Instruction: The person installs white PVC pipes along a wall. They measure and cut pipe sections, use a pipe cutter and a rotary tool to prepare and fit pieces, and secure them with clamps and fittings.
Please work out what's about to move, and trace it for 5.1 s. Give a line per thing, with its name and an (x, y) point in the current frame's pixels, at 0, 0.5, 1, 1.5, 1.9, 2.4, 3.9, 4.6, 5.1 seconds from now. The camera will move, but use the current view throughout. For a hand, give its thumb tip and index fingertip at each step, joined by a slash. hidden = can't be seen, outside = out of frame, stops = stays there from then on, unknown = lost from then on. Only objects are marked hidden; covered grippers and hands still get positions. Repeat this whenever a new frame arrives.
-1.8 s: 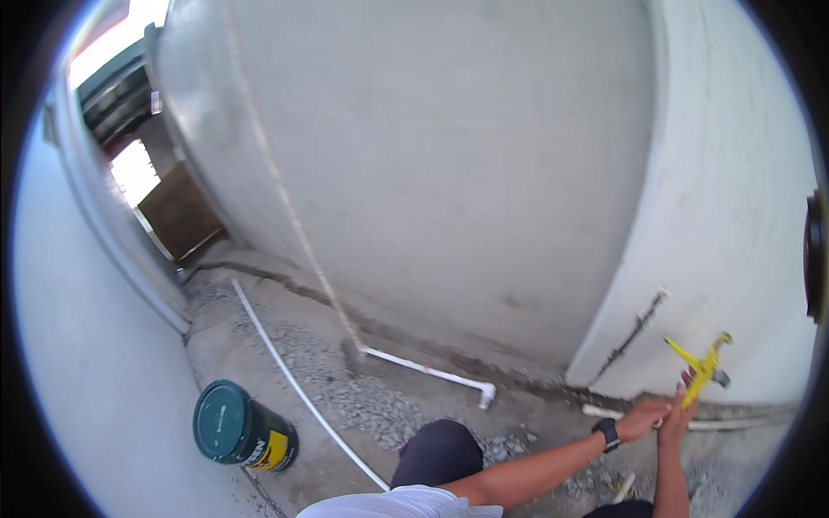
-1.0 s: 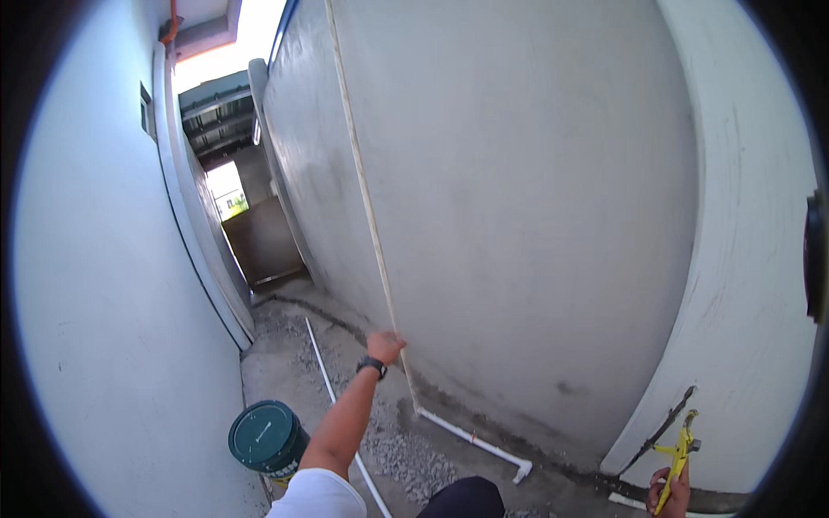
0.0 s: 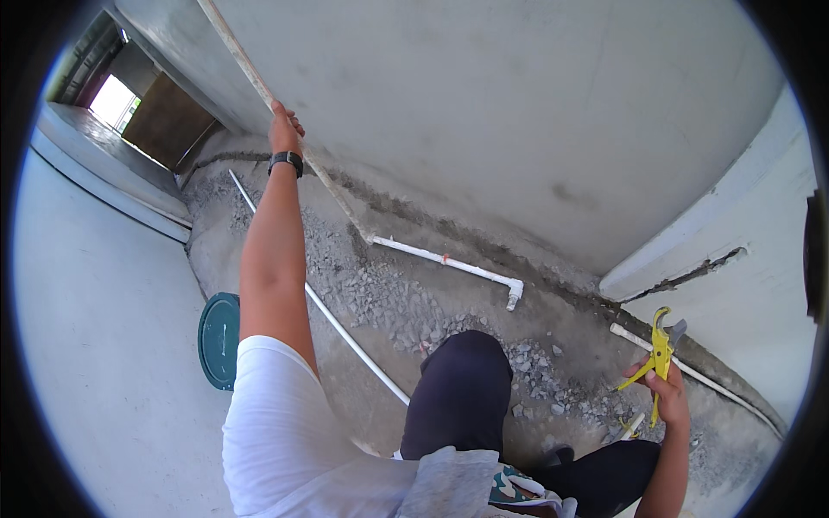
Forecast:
yellow pipe cutter: (661, 354) (650, 338) (677, 361) (674, 375) (711, 380) (713, 358) (676, 377) (680, 381) (601, 366)
long stained PVC pipe: (275, 106) (267, 138) (395, 200) (545, 244) (611, 310) (577, 308) (561, 324) (573, 330) (570, 326)
short white PVC pipe with faucet: (446, 260) (475, 293) (557, 342) (606, 353) (648, 365) (645, 355) (613, 375) (639, 389) (654, 377)
left hand: (271, 100)/(294, 111) (227, 83)/(258, 102) (332, 78)/(360, 114) (499, 101)/(512, 147) (528, 172)/(550, 205) (447, 179)/(499, 211) (463, 212)/(513, 247) (490, 235)/(532, 261) (511, 239)/(545, 260)
right hand: (650, 374)/(645, 362) (642, 360)/(646, 350) (668, 379)/(675, 380) (666, 391)/(681, 379) (702, 395)/(714, 391) (705, 374)/(720, 367) (668, 389)/(680, 385) (667, 391)/(676, 384) (617, 376)/(615, 361)

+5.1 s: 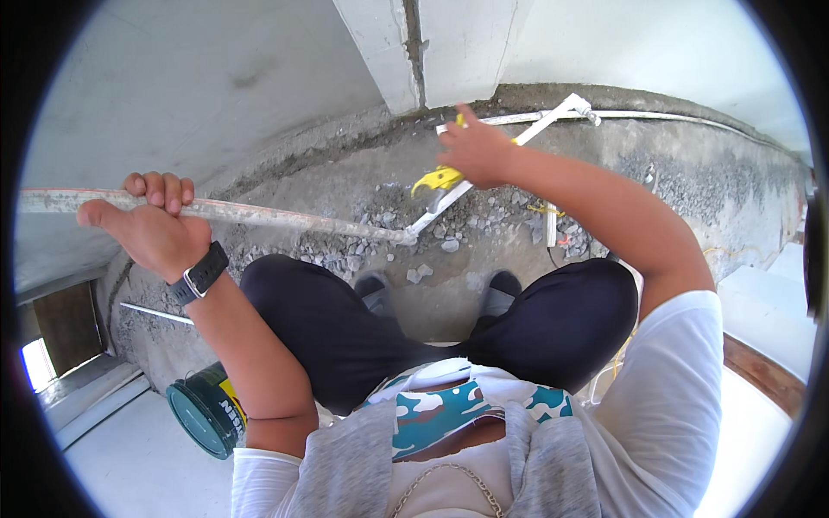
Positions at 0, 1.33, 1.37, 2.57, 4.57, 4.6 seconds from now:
yellow pipe cutter: (442, 176) (446, 177) (447, 177) (411, 173) (534, 196) (531, 201)
long stained PVC pipe: (181, 206) (197, 215) (197, 214) (156, 234) (303, 176) (303, 175)
short white PVC pipe with faucet: (516, 142) (524, 147) (525, 147) (488, 145) (573, 58) (572, 60)
left hand: (76, 225)/(141, 184) (80, 227)/(138, 193) (80, 228)/(138, 193) (46, 256)/(93, 220) (255, 167)/(270, 164) (255, 167)/(270, 164)
right hand: (470, 172)/(453, 160) (461, 187)/(463, 166) (461, 188)/(464, 168) (425, 188)/(434, 171) (525, 208)/(520, 214) (521, 213)/(516, 217)

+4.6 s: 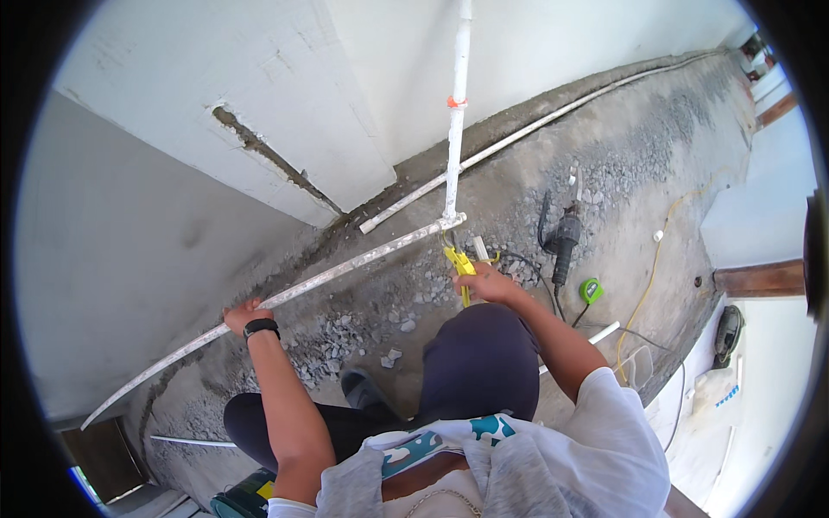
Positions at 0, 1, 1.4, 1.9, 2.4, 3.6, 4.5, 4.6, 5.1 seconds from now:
yellow pipe cutter: (460, 262) (438, 248) (438, 249) (438, 250) (443, 248) (447, 248) stops
long stained PVC pipe: (266, 304) (266, 299) (267, 299) (269, 299) (273, 296) (278, 297) (274, 293) (273, 292) (264, 279)
short white PVC pipe with faucet: (457, 104) (451, 100) (450, 100) (451, 100) (454, 92) (460, 90) (475, 101) (475, 100) (497, 106)
left hand: (225, 308)/(236, 302) (213, 306)/(226, 305) (217, 306)/(229, 307) (216, 308)/(228, 307) (214, 307)/(228, 302) (215, 311)/(232, 306) (209, 304)/(226, 298) (206, 304)/(224, 298) (191, 285)/(217, 280)
right hand: (452, 278)/(453, 281) (430, 262)/(437, 266) (431, 263)/(436, 264) (432, 265)/(440, 271) (436, 266)/(444, 274) (434, 270)/(448, 284) (438, 266)/(448, 282) (441, 263)/(446, 280) (445, 261)/(450, 283)

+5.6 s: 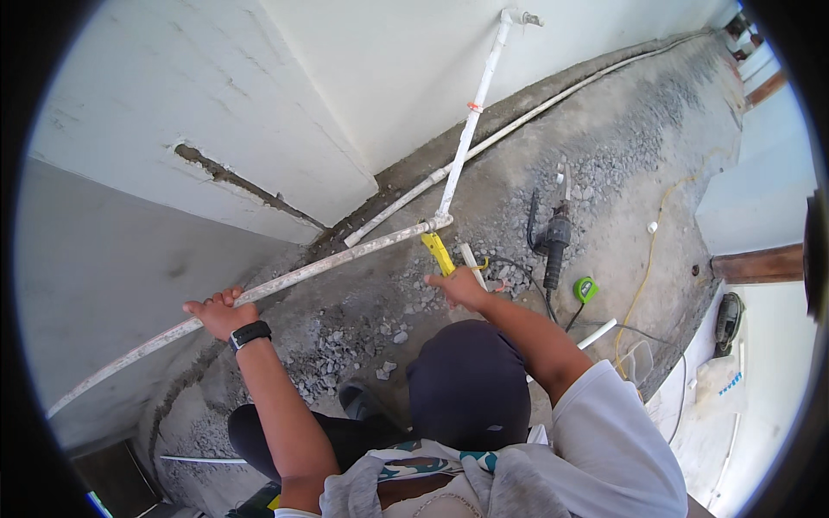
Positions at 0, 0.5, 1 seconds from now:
yellow pipe cutter: (438, 253) (430, 265) (436, 307)
long stained PVC pipe: (246, 298) (236, 302) (231, 306)
short white PVC pipe with faucet: (475, 109) (483, 130) (483, 130)
left hand: (180, 306)/(209, 301) (174, 315)/(199, 307) (168, 333)/(192, 325)
right hand: (427, 278)/(446, 293) (428, 290)/(447, 300) (449, 322)/(448, 313)

